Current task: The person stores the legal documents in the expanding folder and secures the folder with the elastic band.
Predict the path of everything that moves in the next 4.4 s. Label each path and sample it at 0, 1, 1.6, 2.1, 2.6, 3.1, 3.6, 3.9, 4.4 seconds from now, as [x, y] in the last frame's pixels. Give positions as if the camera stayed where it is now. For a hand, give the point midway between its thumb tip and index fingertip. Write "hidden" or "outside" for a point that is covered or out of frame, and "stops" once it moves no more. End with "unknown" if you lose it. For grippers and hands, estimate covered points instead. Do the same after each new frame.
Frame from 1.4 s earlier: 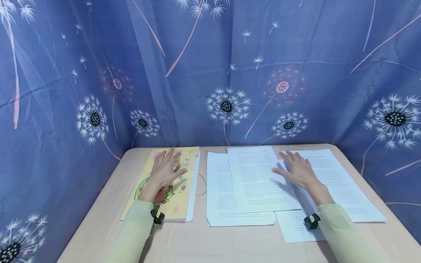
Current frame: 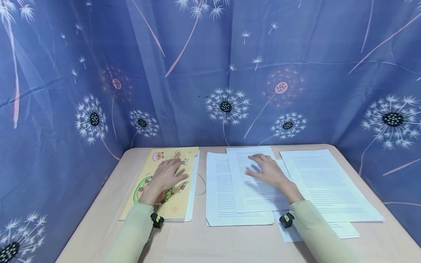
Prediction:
left hand: [188, 168] [191, 172] [192, 173] [193, 173] [193, 173] [194, 174] [195, 174] stops
right hand: [250, 164] [232, 168] [221, 171] [213, 173] [205, 177] [199, 179] [196, 182] [196, 183] [196, 187]

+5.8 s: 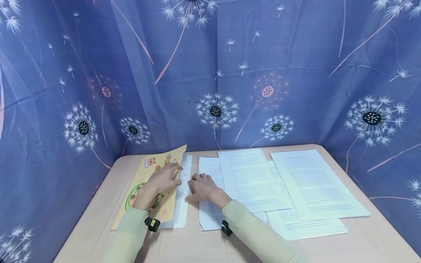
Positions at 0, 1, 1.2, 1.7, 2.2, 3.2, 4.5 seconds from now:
left hand: [184, 175] [171, 165] [167, 162] [155, 156] [144, 153] stops
right hand: [189, 194] [189, 193] [189, 191] [188, 192] [188, 191] [188, 187] [216, 171]

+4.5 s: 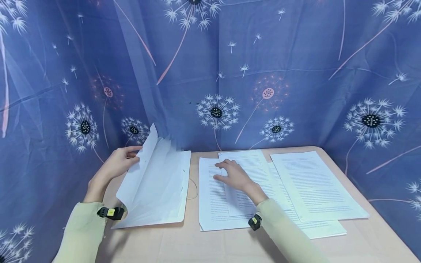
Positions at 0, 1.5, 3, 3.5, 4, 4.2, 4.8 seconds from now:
right hand: [216, 171] [253, 166] [270, 174] [270, 175] [271, 173] [271, 172] [272, 167]

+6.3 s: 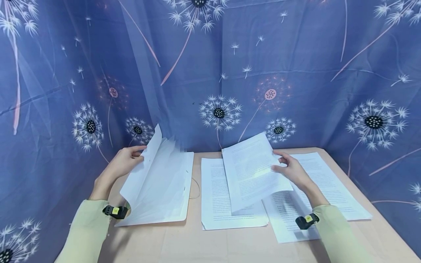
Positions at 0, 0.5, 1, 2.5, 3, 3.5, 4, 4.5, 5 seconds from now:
white printed document sheets: [253, 172] [252, 168] [249, 165] [226, 152] [218, 149] [208, 149] [200, 150] [193, 151] [189, 153]
right hand: [274, 158] [273, 154] [270, 151] [249, 138] [241, 135] [232, 136] [225, 136] [219, 136] [215, 138]

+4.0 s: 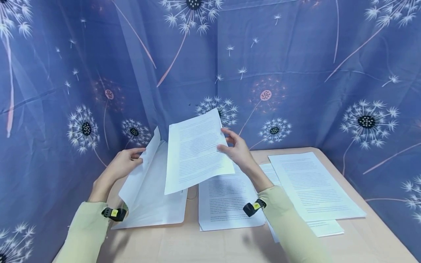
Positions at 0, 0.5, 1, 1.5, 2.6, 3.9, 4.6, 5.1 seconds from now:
yellow cartoon expanding folder: [154, 186] [152, 186] [150, 187] [145, 190] [151, 203] [156, 200] stops
white printed document sheets: [197, 151] [189, 152] [185, 154] [179, 160] [169, 167] [165, 168] stops
right hand: [221, 137] [216, 137] [211, 139] [204, 144] [191, 149] [179, 148] [175, 152] [176, 154]

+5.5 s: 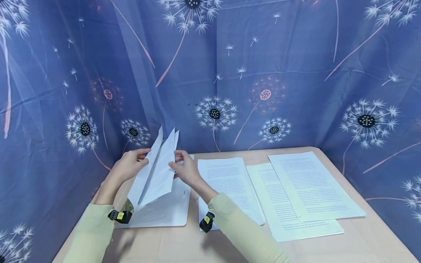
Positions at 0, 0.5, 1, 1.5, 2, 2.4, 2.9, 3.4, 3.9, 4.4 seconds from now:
yellow cartoon expanding folder: [158, 202] [163, 193] [163, 193] [164, 190] stops
right hand: [173, 158] [168, 165] [166, 167] [178, 164] [197, 162] [213, 160] [226, 160] [237, 161] [245, 164] [250, 168]

